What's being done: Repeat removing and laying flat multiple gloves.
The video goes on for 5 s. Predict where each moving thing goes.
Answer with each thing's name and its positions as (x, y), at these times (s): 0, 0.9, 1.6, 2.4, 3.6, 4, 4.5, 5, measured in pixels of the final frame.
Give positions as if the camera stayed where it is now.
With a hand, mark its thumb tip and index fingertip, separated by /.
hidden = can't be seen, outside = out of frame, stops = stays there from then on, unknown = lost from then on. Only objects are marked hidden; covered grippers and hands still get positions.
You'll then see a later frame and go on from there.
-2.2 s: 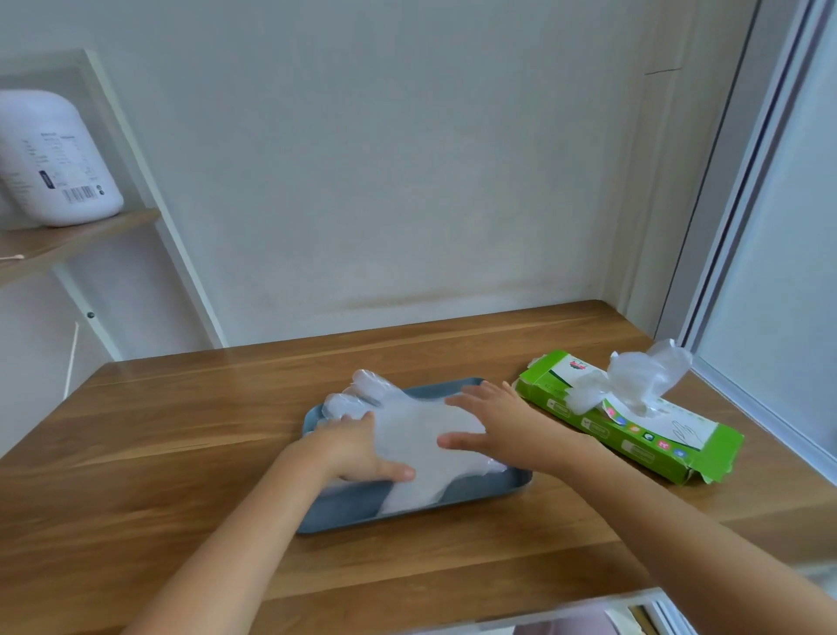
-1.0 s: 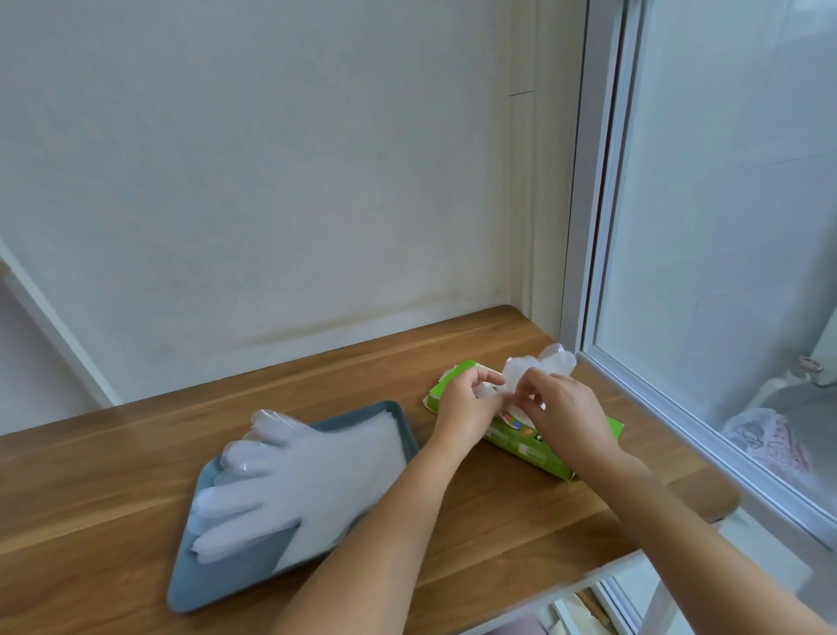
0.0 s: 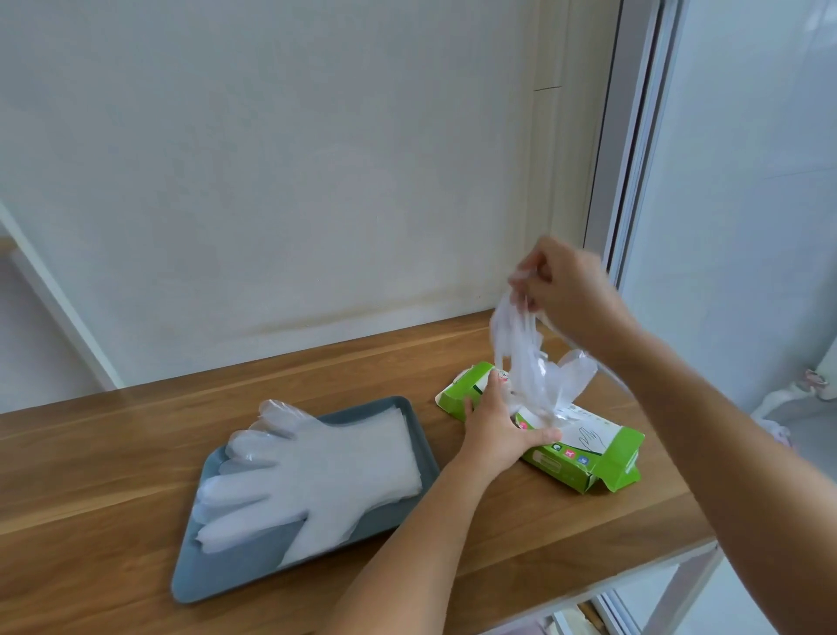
clear plastic glove: (523, 347) (492, 407) (324, 433) (305, 438) (328, 463) (327, 474) (316, 475) (316, 475)
left hand: (563, 430)/(496, 371) (450, 370)/(431, 377) (262, 401)/(251, 399) (260, 457)/(270, 446) (335, 473)/(333, 433) (349, 515)/(310, 435) (454, 417)/(420, 368) (524, 420)/(489, 382)
right hand: (518, 274)/(519, 278) (419, 344)/(410, 294) (345, 381)/(343, 375) (360, 472)/(353, 470) (340, 487)/(342, 485) (362, 495)/(359, 448) (466, 391)/(461, 363) (524, 411)/(530, 387)

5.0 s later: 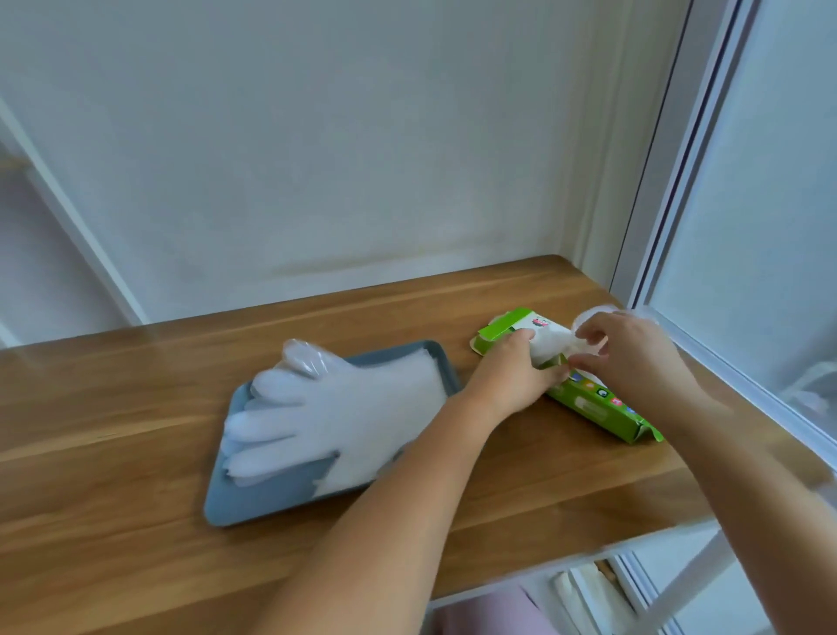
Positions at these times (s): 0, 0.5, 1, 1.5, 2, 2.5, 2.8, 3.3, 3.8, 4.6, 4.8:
clear plastic glove: (556, 343) (590, 333) (587, 337) (593, 327) (587, 329) (590, 343) (612, 286) (549, 287) (599, 274) (598, 300) (671, 158)
clear plastic glove: hidden hidden hidden hidden hidden hidden hidden hidden hidden (599, 310) (593, 350)
left hand: (569, 367)/(530, 329) (600, 361)/(565, 326) (599, 362)/(564, 330) (598, 368)/(560, 331) (612, 374)/(562, 332) (618, 381)/(562, 333) (619, 386)/(563, 341) (438, 290)/(438, 256) (491, 255)/(546, 246) (537, 281)/(537, 280) (553, 337)/(562, 346)
right hand: (570, 358)/(576, 334) (596, 349)/(608, 347) (599, 346)/(594, 347) (583, 345)/(596, 348) (574, 354)/(592, 318) (588, 315)/(584, 327) (599, 209)/(609, 205) (588, 238)/(585, 202) (575, 217)/(617, 188) (565, 197)/(548, 226) (666, 99)/(714, 60)

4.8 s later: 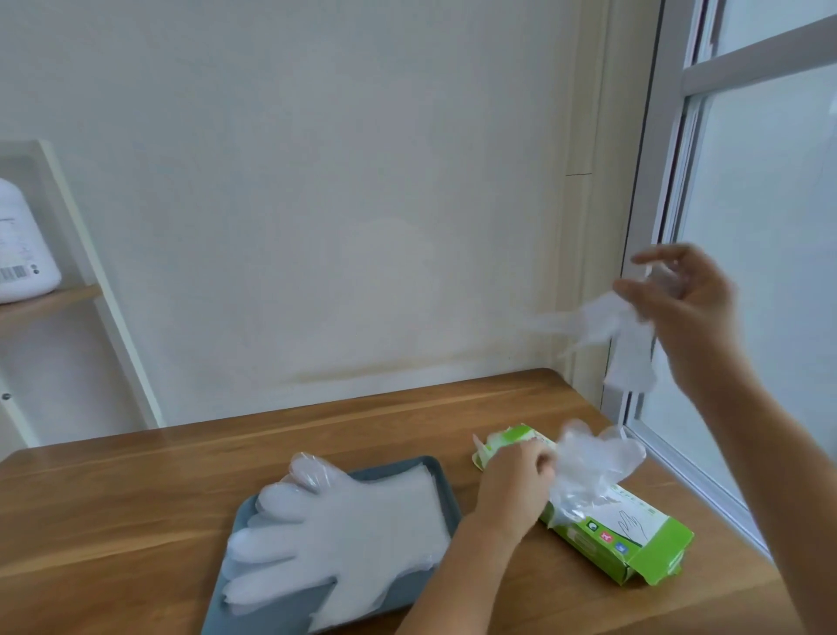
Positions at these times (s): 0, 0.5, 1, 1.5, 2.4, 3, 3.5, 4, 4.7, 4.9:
clear plastic glove: (617, 327) (457, 403) (366, 445) (322, 465) (278, 523) (325, 534) (331, 532) (341, 540) (344, 573) (344, 573)
clear plastic glove: (575, 482) (509, 587) (509, 587) (509, 587) (509, 587) (509, 587) (509, 587) (509, 587) (560, 562) (573, 562)
left hand: (543, 462)/(551, 471) (398, 357)/(468, 432) (384, 435)/(381, 445) (316, 427)/(346, 418) (269, 475)/(280, 443) (319, 459)/(331, 434) (369, 530)/(361, 481) (371, 544)/(327, 481) (542, 584)/(543, 568) (555, 589)/(557, 577)
right hand: (608, 285)/(637, 265) (448, 384)/(417, 307) (389, 488)/(318, 456) (361, 426)/(364, 440) (354, 446)/(349, 461) (387, 485)/(391, 490) (368, 510)/(358, 471) (372, 547)/(394, 491) (549, 525)/(546, 452) (560, 510)/(564, 464)

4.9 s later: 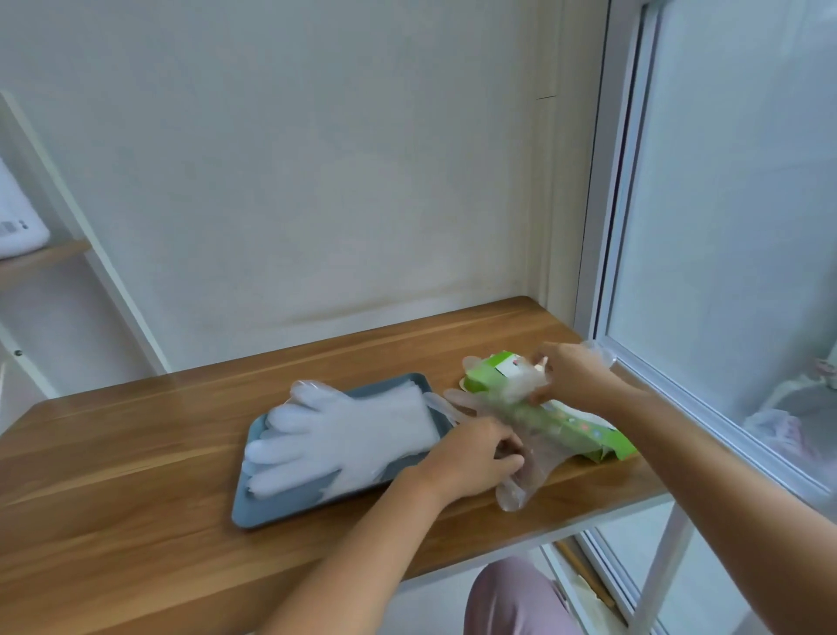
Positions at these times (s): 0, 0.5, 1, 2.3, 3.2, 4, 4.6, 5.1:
clear plastic glove: (530, 426) (541, 386) (445, 381) (345, 415) (364, 413) (354, 418) (351, 422) (330, 426)
left hand: (520, 454)/(523, 448) (508, 379)/(479, 307) (435, 377)/(402, 360) (306, 355)/(303, 344) (381, 437)/(363, 394) (379, 435)/(361, 437) (378, 438)/(356, 415) (366, 458)/(321, 407)
right hand: (526, 399)/(530, 364) (527, 341)/(499, 329) (481, 351)/(465, 325) (400, 388)/(396, 389) (381, 386)/(383, 365) (330, 398)/(313, 402) (344, 366)/(330, 355) (364, 439)/(366, 401)

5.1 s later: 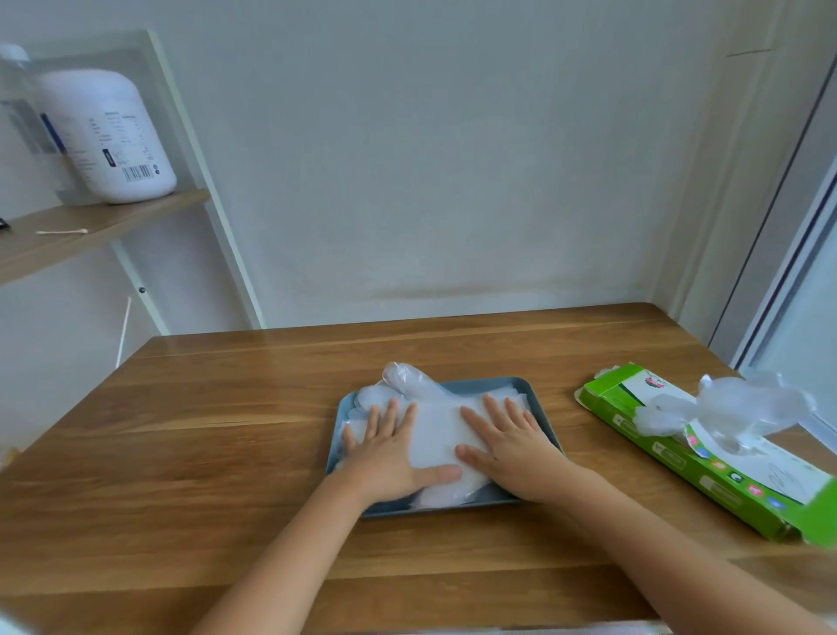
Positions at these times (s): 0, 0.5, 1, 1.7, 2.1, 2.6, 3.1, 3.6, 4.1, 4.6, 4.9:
clear plastic glove: (435, 432) (474, 442) (474, 442) (474, 442) (474, 442) (474, 442) (474, 442) (474, 442) hidden hidden hidden
clear plastic glove: hidden hidden (730, 421) (736, 402) (722, 404) (758, 397) outside (670, 415) (482, 422) (464, 386) (436, 334)
left hand: (462, 467)/(412, 397) (548, 415)/(532, 374) (746, 450)/(704, 389) (729, 449)/(689, 391) (742, 459)/(693, 394) (734, 464)/(672, 394) (658, 304)/(661, 321) (626, 379)/(603, 374) (475, 358)/(487, 365) (442, 349)/(435, 354) (408, 325)/(405, 322)
right hand: (459, 444)/(462, 400) (702, 388)/(665, 378) (740, 429)/(733, 395) (725, 453)/(732, 450) (725, 418)/(714, 415) (774, 344)/(772, 348) (815, 229)/(802, 214) (589, 323)/(563, 278) (515, 382)/(506, 377) (487, 352)/(486, 349) (467, 295)/(467, 290)

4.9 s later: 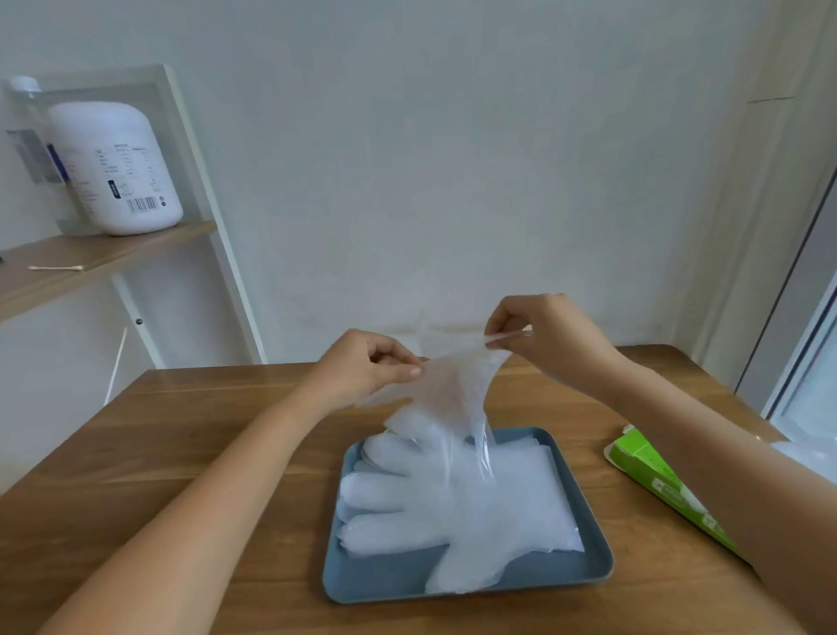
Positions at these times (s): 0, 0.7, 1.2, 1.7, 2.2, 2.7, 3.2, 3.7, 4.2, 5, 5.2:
clear plastic glove: (455, 386) (447, 482) (446, 499) (452, 474) (452, 495) (492, 505) (484, 507) (459, 492) (468, 501) (460, 503) (460, 503)
left hand: (424, 374)/(421, 372) (385, 507)/(394, 495) (394, 459)/(381, 493) (490, 499)/(498, 468) (441, 530)/(377, 461) (496, 474)/(485, 434) (499, 541)/(468, 452) (494, 542)/(476, 470) (495, 553)/(436, 452) (787, 516)/(718, 444) (797, 531)/(730, 460)
right hand: (490, 343)/(490, 339) (504, 490)/(491, 494) (512, 522)/(492, 507) (520, 543)/(491, 519) (511, 539)/(496, 485) (511, 550)/(490, 469) (438, 452)/(438, 447) (392, 457)/(405, 457) (459, 428)/(452, 414) (768, 477)/(752, 434) (769, 485)/(757, 456)

